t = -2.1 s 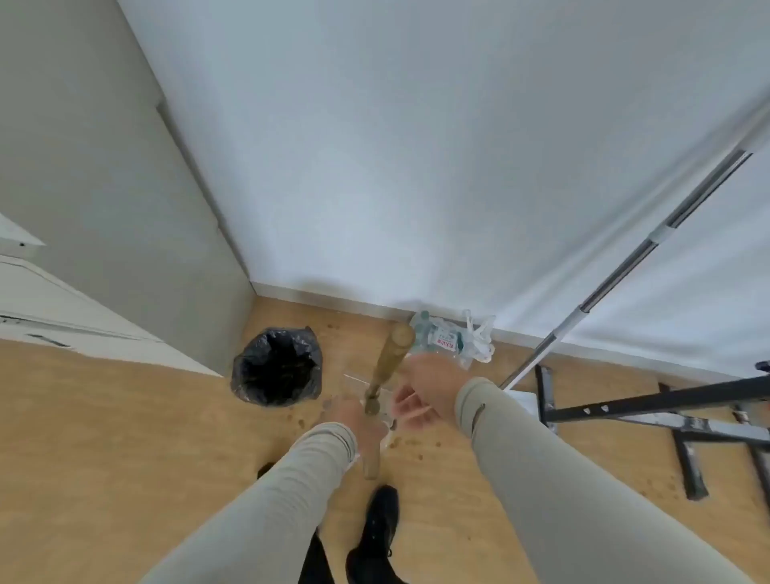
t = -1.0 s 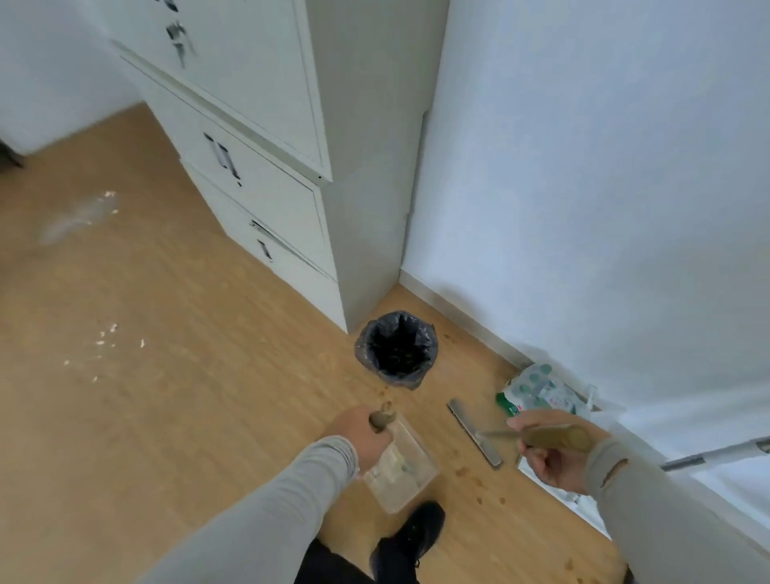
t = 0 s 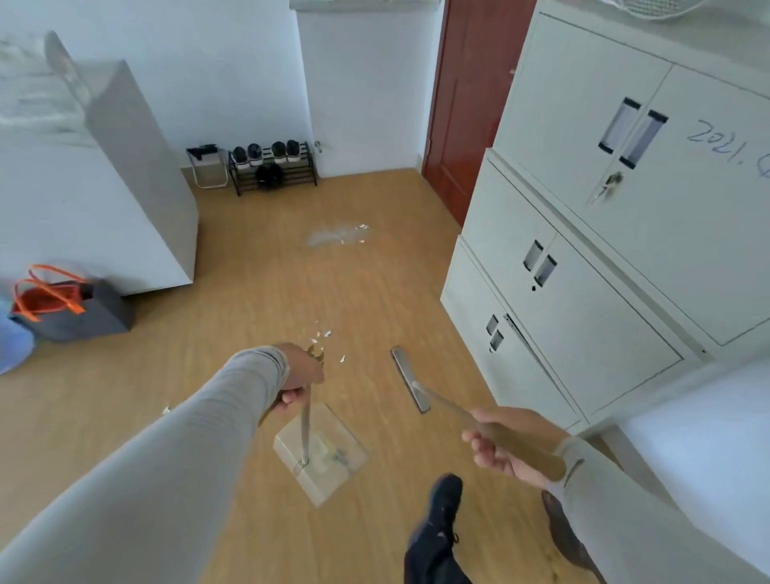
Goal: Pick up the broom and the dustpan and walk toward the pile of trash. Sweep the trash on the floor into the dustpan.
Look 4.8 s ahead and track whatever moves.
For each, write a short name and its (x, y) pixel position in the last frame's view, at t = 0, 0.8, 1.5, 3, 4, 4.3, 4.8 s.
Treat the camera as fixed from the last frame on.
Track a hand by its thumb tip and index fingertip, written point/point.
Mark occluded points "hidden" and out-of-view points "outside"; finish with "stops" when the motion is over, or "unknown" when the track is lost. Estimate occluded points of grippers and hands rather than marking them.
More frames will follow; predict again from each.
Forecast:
broom with wooden grip: (457, 412) (381, 219) (374, 153) (330, 138) (313, 127) (317, 124) (331, 134)
clear long-handled dustpan: (318, 450) (309, 219) (302, 158) (284, 133) (277, 136) (278, 134) (284, 134)
pile of white paper scraps and dust: (345, 234) (345, 234) (345, 234) (345, 234) (307, 134) (301, 128) (302, 128)
left hand: (312, 377)/(301, 394) (265, 198)/(262, 200) (268, 141)/(264, 145) (262, 126)/(258, 130) stops
right hand: (467, 421)/(467, 435) (396, 237)/(398, 229) (383, 163)/(382, 159) (334, 145)/(333, 142) (313, 130)/(312, 125) (325, 127)/(326, 121) (338, 144)/(336, 140)

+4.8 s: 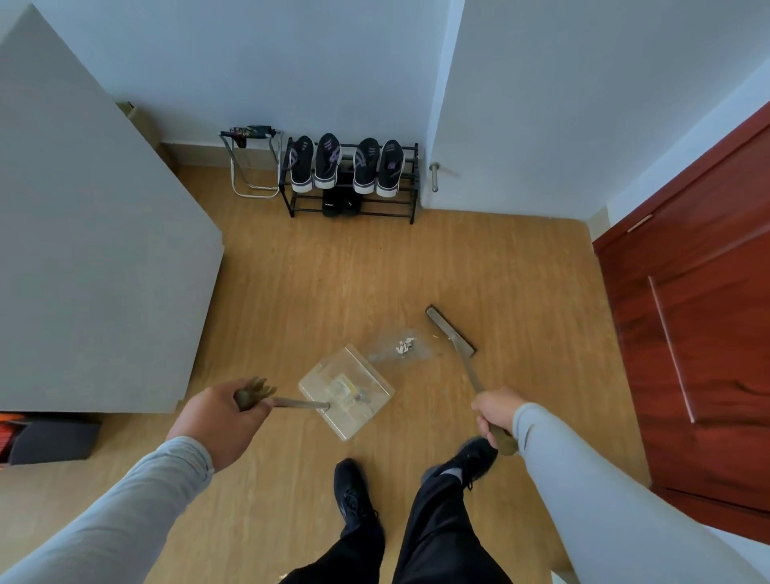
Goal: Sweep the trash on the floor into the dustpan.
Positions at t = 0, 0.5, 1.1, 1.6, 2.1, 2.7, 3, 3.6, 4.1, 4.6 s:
broom with wooden grip: (470, 371) (457, 369) (455, 387) (431, 355) (496, 345) (472, 374) (490, 399) (503, 390) (476, 394) (444, 401)
clear long-handled dustpan: (344, 393) (327, 397) (326, 397) (336, 407) (361, 402) (385, 372) (380, 375) (390, 370) (382, 367) (383, 367)
pile of white paper scraps and dust: (405, 346) (405, 346) (390, 353) (431, 338) (431, 338) (431, 338) (441, 348) (430, 350) hidden hidden
left hand: (271, 396)/(262, 389) (269, 397)/(262, 401) (269, 401)/(264, 392) (265, 415)/(261, 408) (298, 408)/(294, 398) (327, 378)/(325, 373) (334, 379)/(333, 374) (368, 363)/(366, 353) (361, 359)/(359, 352) (362, 360)/(360, 352)
right hand: (479, 412)/(480, 424) (486, 416)/(477, 412) (508, 430)/(501, 403) (515, 380)/(486, 362) (603, 352)/(575, 346) (525, 452)/(505, 410) (554, 471)/(541, 441) (537, 444)/(532, 423) (534, 452)/(526, 433) (481, 443)/(472, 436)

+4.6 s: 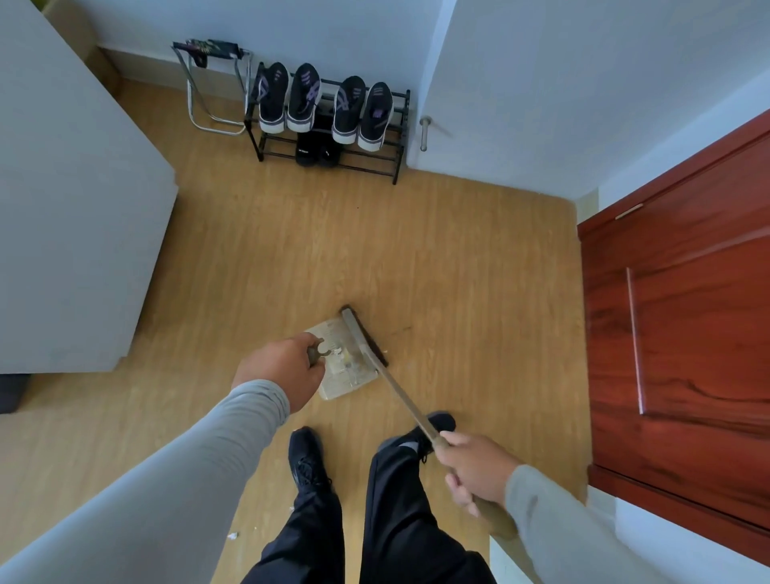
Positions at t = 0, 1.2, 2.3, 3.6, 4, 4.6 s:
broom with wooden grip: (407, 401) (469, 409) (362, 340) (286, 420) (363, 397) (527, 501)
clear long-handled dustpan: (342, 359) (334, 373) (216, 397) (168, 425) (167, 443) (262, 496)
left hand: (317, 351)/(316, 339) (301, 364)/(300, 350) (136, 418)/(135, 410) (125, 429)/(127, 413) (127, 458)/(133, 433) (170, 519)/(167, 485)
right hand: (441, 453)/(432, 442) (498, 487)/(501, 457) (385, 381)/(391, 355) (357, 470)/(361, 441) (402, 454)/(410, 423) (563, 561)/(575, 581)

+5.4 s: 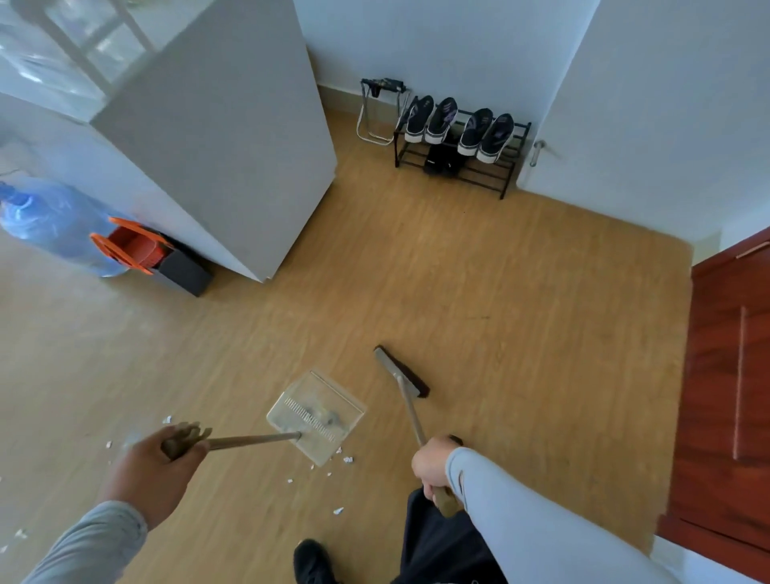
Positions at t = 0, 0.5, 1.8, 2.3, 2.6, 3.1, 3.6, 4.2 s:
broom with wooden grip: (413, 415) (340, 497) (283, 543) outside outside outside outside outside
clear long-handled dustpan: (315, 417) (149, 560) outside outside outside outside outside outside
small scatter of white paper scraps: (340, 462) (340, 462) (340, 462) (299, 509) (257, 557) outside outside hidden
left hand: (205, 448)/(199, 438) outside outside outside outside outside outside outside
right hand: (424, 466)/(435, 477) (375, 573)/(378, 544) outside unknown

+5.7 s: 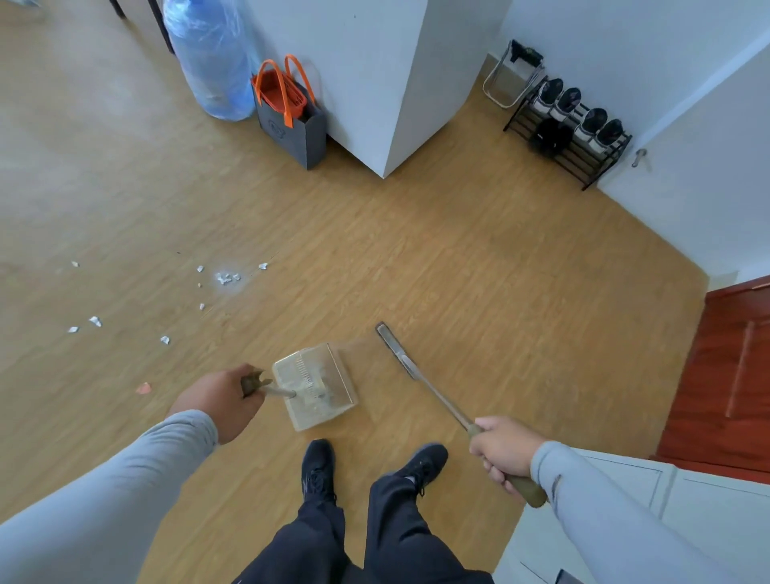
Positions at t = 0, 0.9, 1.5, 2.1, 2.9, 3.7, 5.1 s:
broom with wooden grip: (443, 400) (394, 380) (378, 410) (374, 368) (359, 315) (222, 264) outside
clear long-handled dustpan: (313, 387) (278, 384) (283, 384) (262, 409) (211, 412) (20, 395) outside
pink paper scrap: (143, 388) (143, 388) (143, 388) (143, 388) (143, 388) (143, 388) outside
left hand: (258, 385)/(258, 374) (246, 376)/(240, 370) (245, 375)/(241, 368) (205, 402)/(213, 395) (82, 469)/(69, 452) outside outside
right hand: (480, 448)/(465, 420) (457, 436)/(447, 402) (416, 477)/(412, 438) (417, 405)/(414, 387) (417, 343)/(412, 345) (269, 278)/(264, 288) (17, 400)/(27, 403)

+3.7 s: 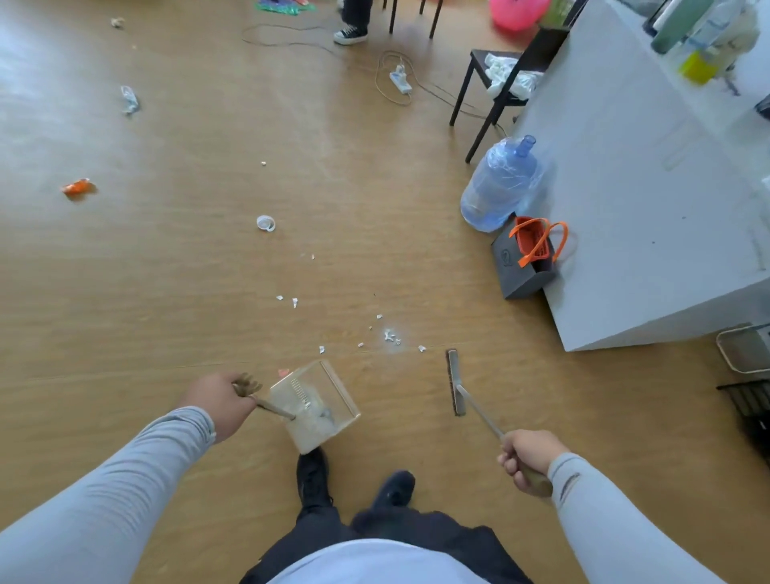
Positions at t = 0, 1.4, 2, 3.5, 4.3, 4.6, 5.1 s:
broom with wooden grip: (481, 413) (264, 379) (252, 389) (413, 311) (430, 324) (454, 334) (394, 350)
clear long-handled dustpan: (313, 406) (173, 378) (173, 386) (343, 293) (345, 300) (345, 306) (344, 313)
cluster of white paper bits and powder: (392, 337) (392, 337) (392, 337) (371, 264) (379, 291) (382, 300) (377, 301)
pink paper scrap: (284, 372) (191, 367) hidden hidden (338, 312) (337, 319) (336, 326)
left hand: (252, 398)/(251, 387) (143, 382)/(142, 378) (136, 384)/(142, 372) (324, 281)/(326, 280) (321, 288)/(320, 285) (317, 292)/(316, 292) (317, 298)/(316, 296)
right hand: (513, 458)/(504, 462) (310, 409)/(304, 406) (310, 416)/(308, 405) (435, 344)/(429, 333) (487, 358)/(464, 347) (499, 376)/(491, 363) (402, 392)/(394, 394)

